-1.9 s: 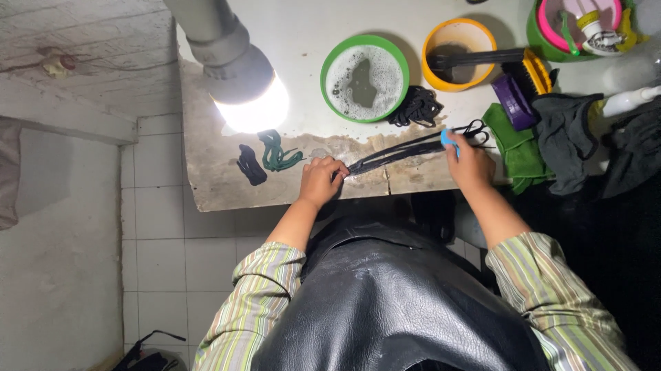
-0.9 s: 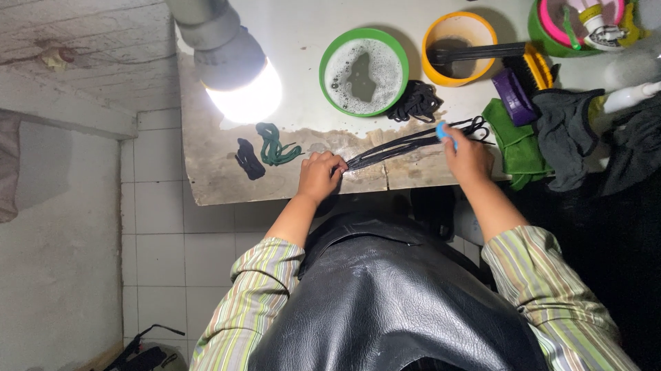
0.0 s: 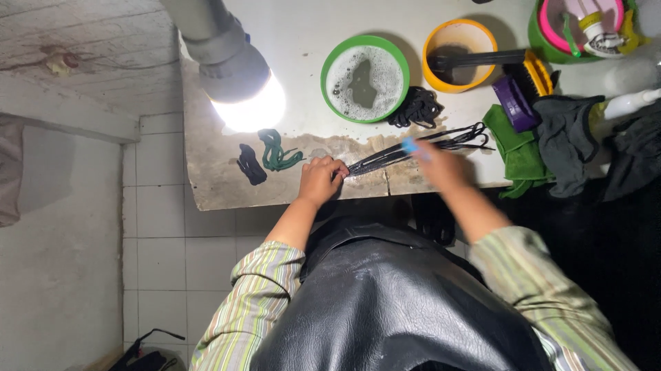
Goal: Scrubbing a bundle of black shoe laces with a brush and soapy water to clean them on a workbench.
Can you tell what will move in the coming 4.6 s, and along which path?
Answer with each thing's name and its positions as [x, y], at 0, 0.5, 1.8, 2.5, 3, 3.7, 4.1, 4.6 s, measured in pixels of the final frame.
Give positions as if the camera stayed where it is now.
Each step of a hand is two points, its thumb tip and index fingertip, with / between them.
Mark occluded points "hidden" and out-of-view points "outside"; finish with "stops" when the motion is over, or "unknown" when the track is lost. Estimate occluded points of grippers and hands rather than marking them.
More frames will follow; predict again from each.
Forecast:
blue scrubbing brush: [412, 148] [431, 143] [372, 158] [417, 136] [415, 139] [432, 125] [462, 128] [473, 127]
right hand: [417, 159]/[414, 142] [438, 156]/[436, 140] [379, 167]/[377, 157] [424, 150]/[420, 137] [423, 157]/[415, 138] [436, 139]/[434, 119] [465, 140]/[461, 125] [474, 136]/[474, 122]

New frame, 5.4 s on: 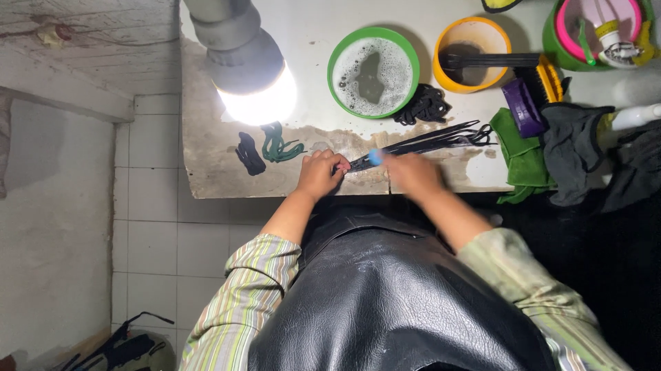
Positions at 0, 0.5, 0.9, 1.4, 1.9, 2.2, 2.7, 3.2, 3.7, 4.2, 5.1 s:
blue scrubbing brush: [377, 158] [386, 118] [395, 82] [389, 84] [380, 106] [376, 155] [406, 149] [402, 144] [408, 147] [435, 143] [370, 170]
bundle of black shoelaces: [414, 143] [400, 150] [404, 150] [407, 147] [400, 151] [415, 144] stops
right hand: [394, 166]/[388, 157] [395, 129]/[397, 117] [375, 78]/[375, 81] [368, 90]/[364, 95] [386, 116]/[378, 99] [382, 163]/[374, 148] [409, 160]/[406, 142] [408, 157]/[403, 138] [415, 162]/[410, 143] [438, 154]/[437, 139] [374, 179]/[368, 167]

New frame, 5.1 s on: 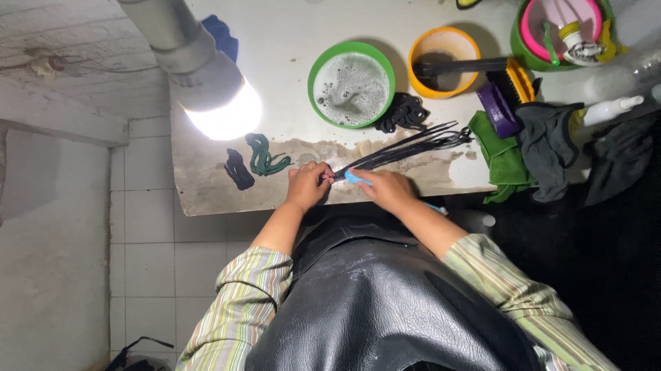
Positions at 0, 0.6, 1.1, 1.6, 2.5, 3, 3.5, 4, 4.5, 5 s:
blue scrubbing brush: [355, 177] [380, 156] [388, 155] [402, 151] [370, 164] [386, 152] [399, 143] [398, 143] [410, 141] [420, 141]
right hand: [360, 186]/[352, 175] [384, 170]/[381, 155] [393, 163]/[391, 150] [410, 163]/[404, 146] [382, 174]/[370, 159] [398, 163]/[389, 146] [406, 156]/[401, 142] [407, 161]/[401, 141] [418, 157]/[411, 138] [424, 153]/[419, 139]

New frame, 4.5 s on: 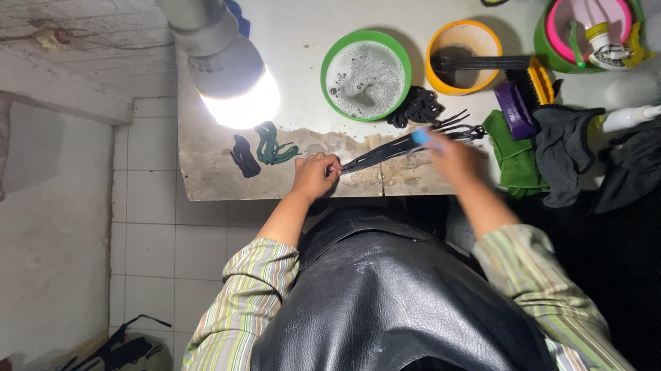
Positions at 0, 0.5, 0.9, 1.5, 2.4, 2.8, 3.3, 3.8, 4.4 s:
blue scrubbing brush: [423, 137] [434, 139] [385, 154] [399, 139] [399, 162] [452, 146] [376, 148] [418, 157] [405, 134]
bundle of black shoelaces: [406, 144] [408, 144] [410, 142] [417, 140] [390, 132] [406, 121] [398, 136] [383, 151] [384, 151]
left hand: [337, 175]/[336, 172] [337, 174]/[338, 172] [338, 173]/[339, 168] [360, 154]/[357, 155] [352, 160]/[316, 81] [346, 156]/[344, 165] [350, 163]/[345, 167] [360, 142]/[361, 152] [344, 163]/[341, 167]
right hand: [431, 154]/[425, 135] [438, 151]/[434, 136] [396, 167]/[388, 149] [387, 157]/[386, 140] [362, 142]/[365, 135] [432, 99]/[434, 112] [379, 159]/[372, 139] [390, 162]/[388, 114] [398, 146]/[401, 118]

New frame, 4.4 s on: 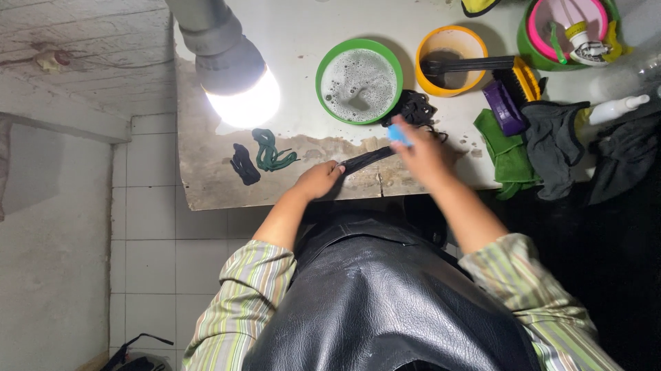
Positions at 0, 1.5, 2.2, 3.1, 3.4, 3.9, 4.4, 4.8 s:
blue scrubbing brush: [399, 135] [424, 138] [365, 154] [424, 127] [382, 154] [387, 151] [380, 157] [350, 175]
right hand: [393, 146]/[394, 119] [429, 149]/[426, 134] [373, 166]/[366, 153] [425, 134]/[424, 119] [391, 164]/[387, 158] [396, 164]/[388, 147] [396, 167]/[379, 154] [362, 183]/[349, 175]

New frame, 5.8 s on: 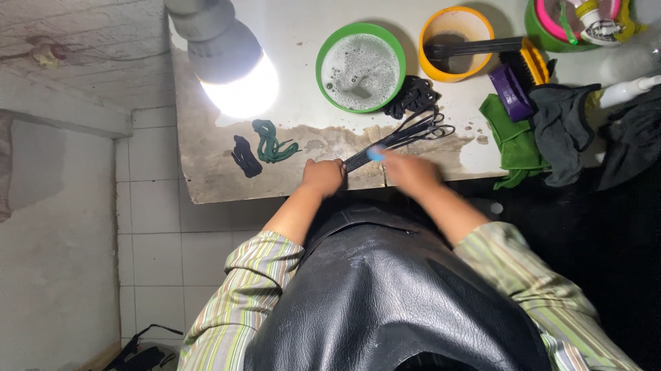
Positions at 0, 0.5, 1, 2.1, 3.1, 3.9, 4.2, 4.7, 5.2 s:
blue scrubbing brush: [377, 155] [369, 154] [381, 145] [431, 123] [435, 124] [362, 161] [406, 131] [387, 142] [384, 135]
right hand: [386, 164]/[379, 154] [381, 164]/[371, 151] [392, 159]/[385, 142] [434, 132]/[431, 117] [437, 134]/[432, 119] [377, 170]/[362, 159] [409, 144]/[404, 123] [397, 153]/[387, 136] [392, 151]/[385, 131]

